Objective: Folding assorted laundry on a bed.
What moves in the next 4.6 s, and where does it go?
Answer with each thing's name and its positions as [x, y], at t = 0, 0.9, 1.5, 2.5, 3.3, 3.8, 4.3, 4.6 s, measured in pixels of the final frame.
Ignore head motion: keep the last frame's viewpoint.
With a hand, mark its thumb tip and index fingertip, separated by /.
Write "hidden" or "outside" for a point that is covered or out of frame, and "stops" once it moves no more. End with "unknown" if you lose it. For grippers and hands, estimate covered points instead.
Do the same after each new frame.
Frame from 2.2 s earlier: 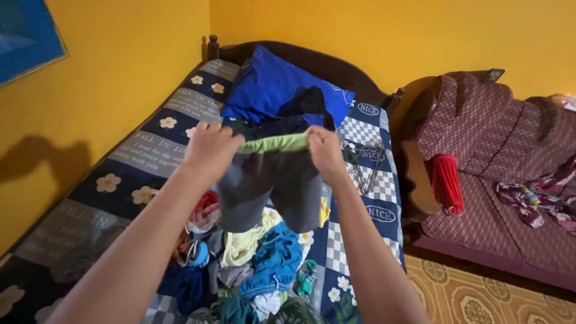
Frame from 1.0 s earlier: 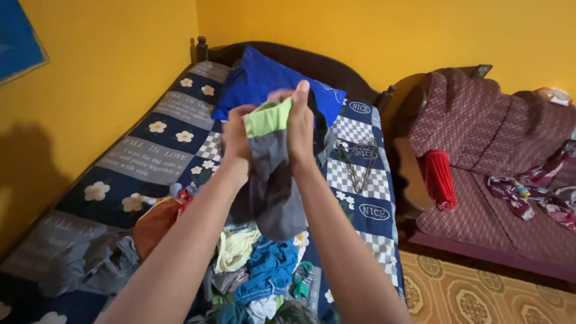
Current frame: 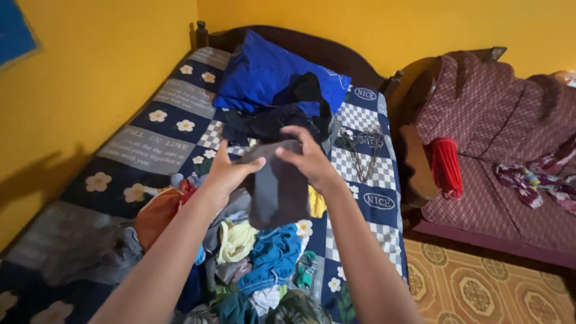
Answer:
gray shorts with lime waistband: [277, 183] [347, 192] [341, 228] [324, 238] stops
navy New York shorts with gray lining: [229, 212] [229, 212] [229, 212] [229, 212] [210, 229] [204, 162] [193, 178] [213, 198]
left hand: [265, 162]/[231, 141] [334, 210]/[337, 205] [336, 239]/[339, 226] [209, 258]/[210, 256] [171, 198]/[173, 201] [180, 154]/[150, 122] [166, 126]/[174, 122] [221, 168]/[192, 125]
right hand: [276, 154]/[282, 133] [353, 215]/[352, 206] [342, 235]/[348, 220] [239, 249]/[242, 228] [211, 209]/[208, 202] [195, 111]/[190, 109] [189, 179]/[194, 141] [195, 118]/[205, 132]

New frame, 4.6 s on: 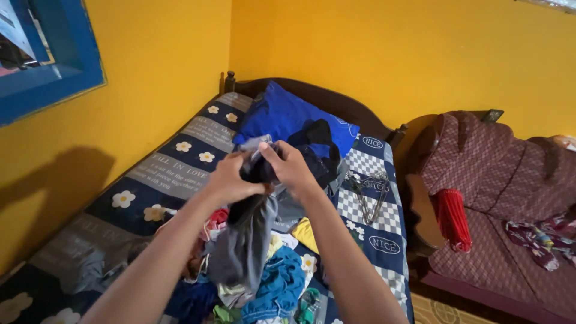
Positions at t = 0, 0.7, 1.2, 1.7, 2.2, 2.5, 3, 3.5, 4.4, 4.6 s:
navy New York shorts with gray lining: [249, 216] [242, 230] [272, 219] [260, 185] [262, 175] [251, 180] [284, 221] [234, 199] [278, 217] [252, 211]
left hand: [271, 185]/[250, 152] [284, 173]/[277, 175] [262, 167]/[268, 176] [231, 152]/[237, 169] [234, 183]/[244, 185] [186, 141]/[207, 139] [309, 196]/[309, 201] [185, 136]/[197, 138] [237, 136]/[241, 139] [219, 145]/[225, 145]
right hand: [260, 146]/[263, 157] [260, 196]/[257, 189] [274, 191]/[265, 185] [298, 125]/[290, 122] [284, 138]/[285, 134] [320, 178]/[328, 185] [253, 194]/[247, 189] [310, 160]/[320, 162] [296, 181]/[293, 160] [297, 182]/[292, 164]

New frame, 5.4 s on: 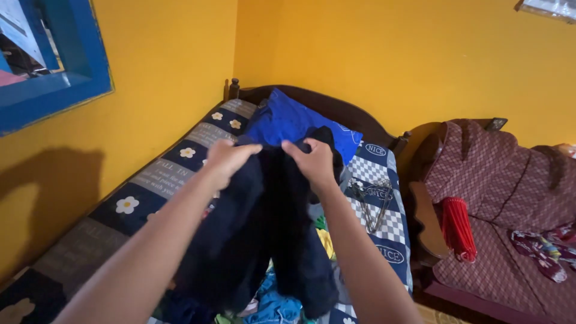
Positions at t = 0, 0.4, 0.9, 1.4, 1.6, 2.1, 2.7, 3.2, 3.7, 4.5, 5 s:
navy New York shorts with gray lining: [261, 221] [286, 142] [282, 212] [282, 230] [291, 252] [352, 172] [355, 227] [354, 232] stops
red and pink garment: [218, 225] [218, 225] [218, 225] [218, 225] [218, 225] [218, 225] hidden hidden [210, 224] [234, 186] [272, 203]
left hand: [259, 151]/[245, 155] [283, 146]/[260, 114] [264, 160]/[263, 159] [281, 210]/[277, 191] [290, 230]/[288, 218] [341, 184]/[348, 174] [355, 236]/[357, 223] [351, 244]/[351, 234] [241, 251]/[234, 246] [225, 168]/[225, 157] [252, 202]/[256, 188]
right hand: [284, 145]/[298, 156] [307, 130]/[314, 114] [303, 168]/[307, 152] [302, 220]/[305, 201] [310, 237]/[310, 220] [365, 190]/[357, 171] [357, 231]/[361, 220] [355, 236]/[358, 225] [264, 237]/[268, 226] [235, 201]/[241, 189] [278, 157]/[264, 158]

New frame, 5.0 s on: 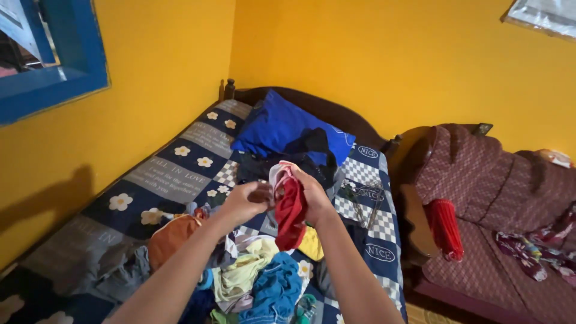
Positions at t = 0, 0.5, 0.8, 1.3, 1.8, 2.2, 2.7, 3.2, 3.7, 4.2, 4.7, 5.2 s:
red and pink garment: [288, 205] [280, 215] [278, 209] [258, 266] [252, 281] [252, 281] [252, 281] [252, 281] [239, 308] [207, 237] [212, 218] [229, 216]
pale yellow tank top: [243, 270] [243, 270] [243, 270] [243, 270] [265, 252] [261, 230] [264, 194] [266, 254] [253, 289] [218, 214] [217, 193] [225, 190]
pile of assorted clothes: [239, 274] [239, 274] [239, 274] [239, 274] [239, 274] [239, 274] [239, 274] [239, 274] [216, 269] [195, 220] [188, 205] [200, 210]
left hand: [269, 203]/[271, 191] [270, 186]/[274, 199] [267, 192]/[268, 181] [245, 264]/[244, 256] [260, 255]/[256, 243] [260, 199]/[260, 196] [240, 141]/[243, 140] [245, 247]/[228, 217] [213, 270]/[206, 252] [196, 244]/[186, 228] [194, 228]/[182, 211] [221, 222]/[205, 210]
right hand: [294, 166]/[281, 165] [298, 201]/[297, 188] [303, 200]/[298, 199] [274, 262]/[271, 256] [263, 252]/[266, 241] [271, 219]/[275, 214] [305, 170]/[309, 169] [296, 253]/[299, 251] [259, 288]/[270, 274] [231, 214]/[233, 209] [231, 203]/[236, 195] [239, 216]/[241, 201]

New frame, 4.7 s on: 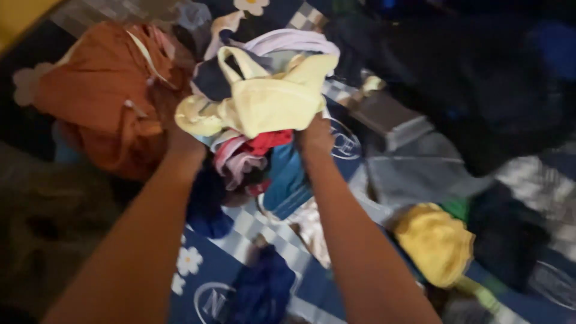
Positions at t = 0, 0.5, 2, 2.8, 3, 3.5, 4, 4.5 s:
red and pink garment: [252, 155] [291, 213] [294, 175] [283, 191] [284, 193] [285, 184] [309, 169] [316, 159]
pale yellow tank top: [270, 97] [296, 137] [298, 100] [288, 108] [287, 106] [295, 95] [320, 76] [398, 209]
pile of assorted clothes: [207, 112] [218, 178] [215, 155] [204, 172] [202, 181] [205, 164] [227, 151] [239, 142]
left hand: [212, 173]/[190, 130] [268, 222]/[233, 178] [280, 125]/[254, 64] [279, 139]/[247, 95] [283, 132]/[251, 88] [297, 129]/[257, 81] [317, 111]/[284, 69] [292, 154]/[280, 94]
right hand: [294, 124]/[308, 106] [318, 222]/[333, 177] [271, 183]/[294, 130] [318, 206]/[328, 167] [285, 178]/[293, 144] [290, 165]/[302, 144] [310, 159]/[323, 138] [320, 184]/[339, 151]

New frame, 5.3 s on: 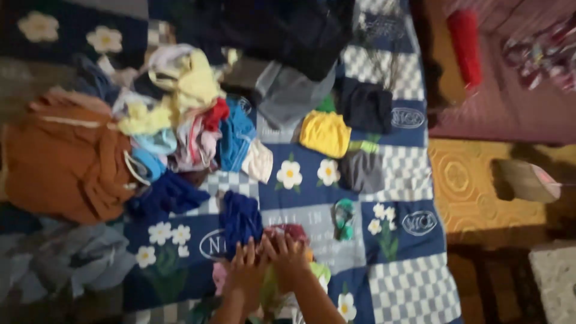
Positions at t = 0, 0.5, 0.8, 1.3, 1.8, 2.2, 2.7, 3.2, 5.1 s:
pile of assorted clothes: [140, 140] [140, 140] [140, 140] [140, 140] [140, 140] [162, 190] [169, 195] [139, 173] [129, 215]
bunch of lime green and maroon clothes: [275, 265] [287, 279] [291, 281] [236, 185] [216, 170] [213, 179] [214, 176] [213, 176] [220, 224]
bunch of red, teal and white clothes: hidden outside outside [251, 307] [251, 283] [251, 283] [251, 283] [251, 283] hidden
left hand: [256, 282]/[262, 248] [272, 274]/[277, 248] [283, 287]/[279, 262] [200, 178]/[200, 173] [140, 171]/[151, 136] [159, 159]/[154, 143] [177, 179]/[161, 149] [156, 175]/[138, 141] unknown
right hand: [274, 282]/[266, 244] [280, 270]/[279, 245] [284, 274]/[283, 251] [227, 185]/[215, 163] [181, 158]/[162, 138] [181, 166]/[162, 147] [182, 191]/[162, 150] [173, 185]/[147, 139] unknown

